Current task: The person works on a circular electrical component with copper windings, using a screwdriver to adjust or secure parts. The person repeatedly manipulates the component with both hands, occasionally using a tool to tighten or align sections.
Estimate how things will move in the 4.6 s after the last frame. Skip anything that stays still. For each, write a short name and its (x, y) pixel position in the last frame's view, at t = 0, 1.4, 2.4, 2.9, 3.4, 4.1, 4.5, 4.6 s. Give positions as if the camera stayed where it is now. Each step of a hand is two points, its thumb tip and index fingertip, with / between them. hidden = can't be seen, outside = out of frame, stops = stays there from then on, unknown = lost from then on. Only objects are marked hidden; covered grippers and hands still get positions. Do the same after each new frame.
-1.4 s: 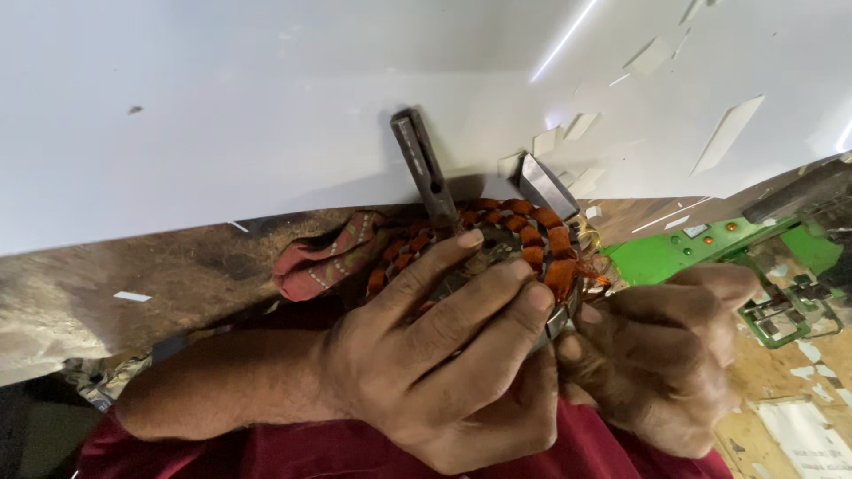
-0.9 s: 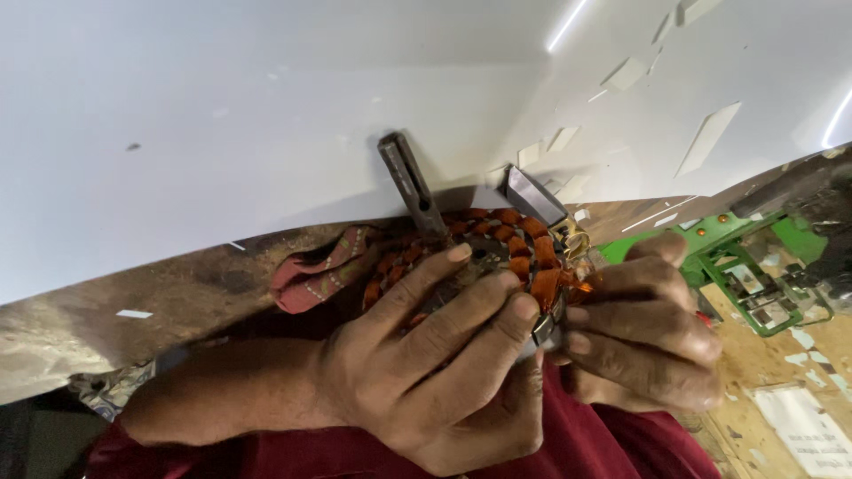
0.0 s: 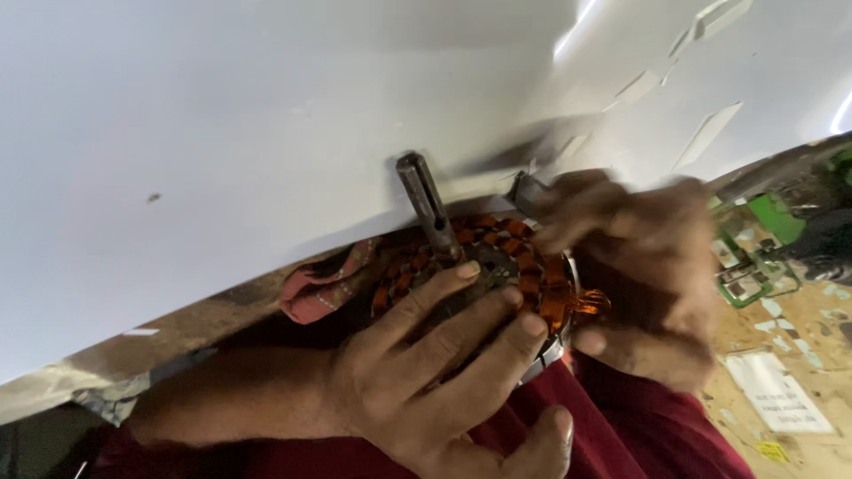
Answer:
round motor stator with copper windings and shaft: (477, 286) (489, 286) (503, 281) (500, 261) hidden hidden hidden hidden
left hand: (547, 412)/(569, 395) (559, 374)/(556, 350) (562, 369)/(569, 376) (484, 272)/(492, 253) (361, 153)/(350, 128) (400, 109)/(390, 87) (371, 99)/(354, 79) (397, 109)/(382, 91)
right hand: (590, 344)/(624, 252) (600, 330)/(585, 217) (596, 344)/(744, 289) (539, 321)/(599, 256) (522, 240)/(534, 219) unknown

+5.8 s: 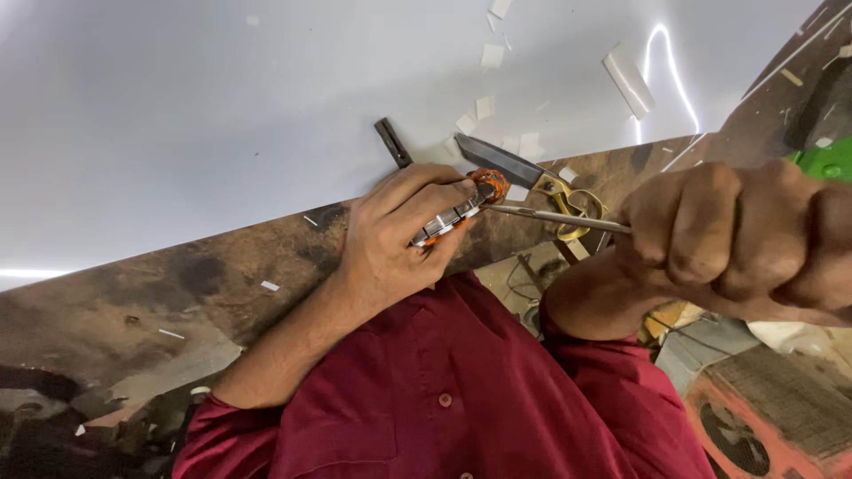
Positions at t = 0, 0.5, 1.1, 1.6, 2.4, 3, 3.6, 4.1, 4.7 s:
round motor stator with copper windings and shaft: (450, 213) (464, 207) (459, 210) (472, 206) (472, 192) (471, 175) (474, 218) (473, 221) (479, 233)
green-handled screwdriver: (646, 233) (617, 231) (634, 237) (635, 291) (534, 330) (553, 306) (544, 327) (625, 377) (515, 299)
left hand: (469, 222)/(463, 196) (476, 216)/(475, 191) (472, 211)/(472, 190) (481, 217)/(482, 184) (486, 203)/(483, 172) (488, 183)/(481, 156) (481, 230)/(489, 194) (490, 235)/(485, 204) (472, 246)/(484, 210)
right hand: outside/(790, 301) (770, 292)/(790, 310) (703, 335)/(707, 349) (759, 376)/(800, 365) (563, 387)/(602, 372) (604, 356)/(633, 331) (571, 464)/(565, 408) (600, 472)/(605, 444) (491, 241)/(507, 234)

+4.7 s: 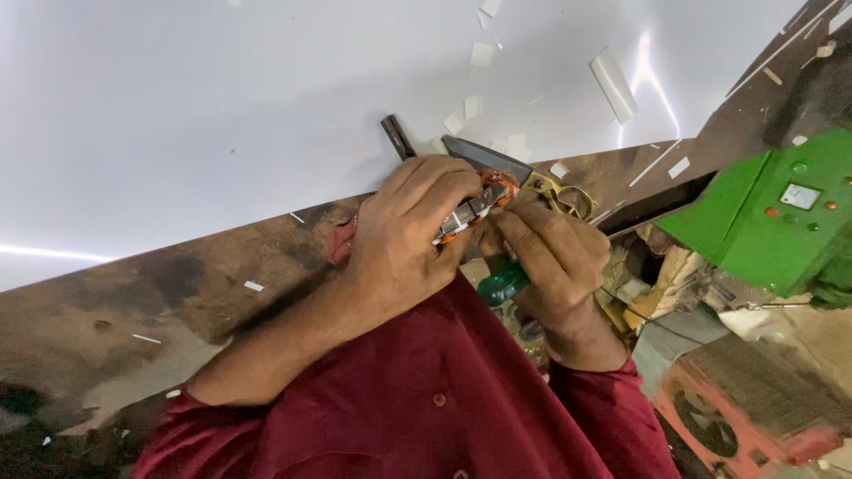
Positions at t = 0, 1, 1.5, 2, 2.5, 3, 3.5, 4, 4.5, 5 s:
round motor stator with copper windings and shaft: (469, 210) (463, 188) (465, 182) (464, 178) (467, 178) (458, 199) (456, 194) (454, 196) (455, 188) (462, 192)
green-handled screwdriver: (506, 273) (505, 286) (504, 292) (499, 290) (496, 274) (489, 262) hidden hidden hidden (618, 134)
left hand: (462, 224)/(474, 186) (473, 197)/(471, 172) (472, 198)/(473, 164) (470, 197)/(467, 159) (474, 198)/(468, 162) (469, 203)/(464, 165) (471, 204)/(462, 165) (472, 206)/(463, 167) (462, 215)/(451, 179) (454, 224)/(452, 185)
right hand: (481, 218)/(496, 209) (520, 320)/(526, 289) (509, 265)/(489, 262) (509, 269)/(488, 277) (508, 242)/(482, 258) (486, 215)/(471, 241) (489, 223)/(473, 257) (482, 209)/(464, 239) (565, 151)/(557, 189) (572, 70)/(573, 66)

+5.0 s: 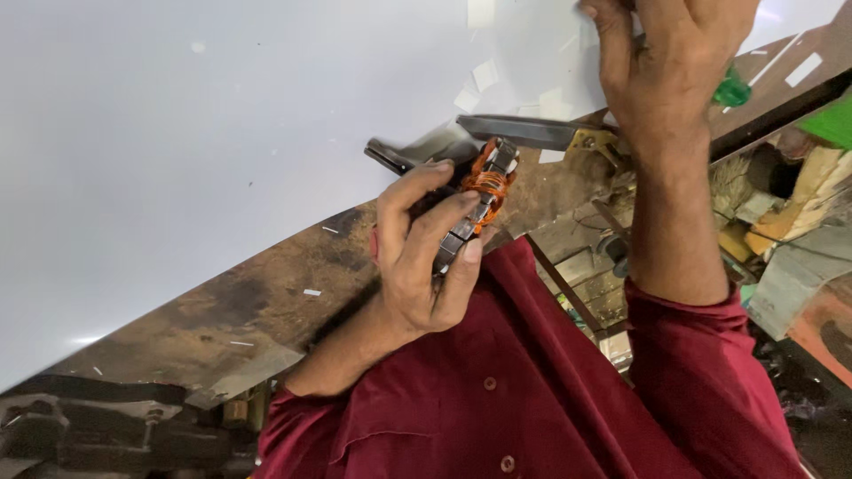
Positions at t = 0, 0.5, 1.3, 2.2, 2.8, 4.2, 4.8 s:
round motor stator with copper windings and shaft: (477, 204) (479, 199) (463, 193) (494, 189) (512, 188) stops
green-handled screwdriver: (686, 64) (695, 33) stops
left hand: (473, 241)/(465, 199) (476, 234)/(476, 188) (477, 236)/(488, 205) (504, 204)/(482, 201) (524, 194)/(507, 194) (531, 203)/(525, 205) (525, 211)/(545, 209)
right hand: (607, 0)/outside (579, 114)/(583, 112) (504, 200)/(511, 198) (507, 195)/(515, 195) (512, 198)/(519, 200) (507, 203)/(509, 195) (508, 198)/(508, 188)

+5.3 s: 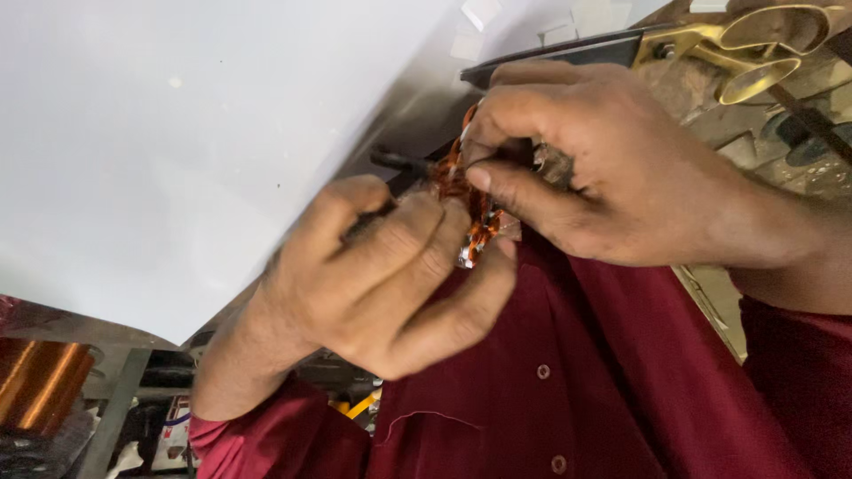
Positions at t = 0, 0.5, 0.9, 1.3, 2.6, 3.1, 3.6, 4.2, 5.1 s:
round motor stator with copper windings and shaft: (473, 190) (463, 194) (454, 204) (435, 227) (461, 225) (476, 253) (474, 247) (456, 241) (434, 189)
left hand: (503, 239)/(506, 239) (485, 267)/(468, 261) (474, 278)/(458, 236) (409, 253)/(431, 231) (469, 271)/(463, 236) (476, 280)/(466, 258) (451, 267)/(452, 249) (441, 259)/(429, 227) (446, 245)/(428, 238)
right hand: (473, 183)/(485, 174) (476, 199)/(482, 194) (481, 193)/(476, 181) (458, 196)/(465, 182) (468, 251)/(481, 193) (458, 307)/(497, 215) (457, 271)/(471, 215) (447, 279)/(454, 220) (433, 275)/(455, 215)

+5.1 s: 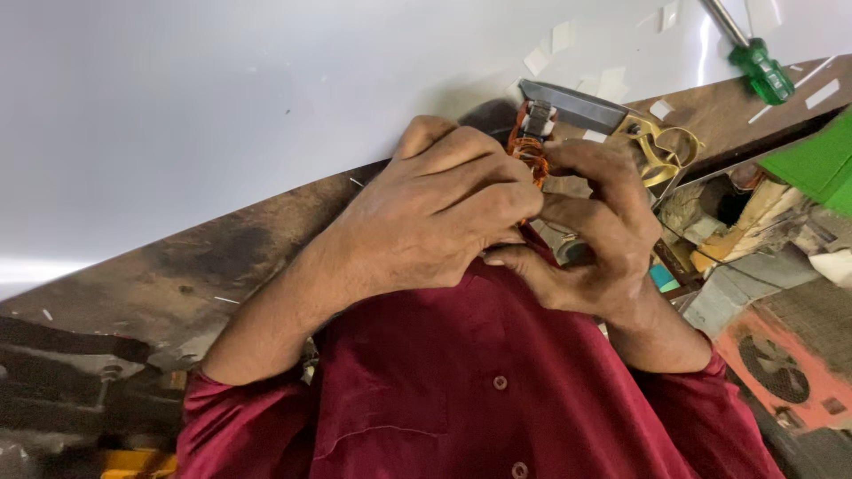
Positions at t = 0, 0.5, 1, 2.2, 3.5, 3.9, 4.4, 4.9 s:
round motor stator with copper windings and shaft: (523, 173) (522, 153) (517, 137) (519, 128) (476, 113) (485, 105) (498, 119) (485, 119)
left hand: (516, 225)/(523, 210) (508, 203)/(521, 201) (502, 186)/(528, 183) (505, 189)/(510, 166) (478, 179)/(494, 169) (482, 181)/(489, 200) (463, 188)/(470, 200) (474, 181)/(451, 193)
right hand: (484, 254)/(534, 199) (497, 229)/(539, 205) (505, 230)/(529, 188) (507, 225)/(538, 179) (525, 176)/(559, 141) (513, 197)/(552, 155) (514, 202)/(546, 178) (487, 213)/(529, 171)

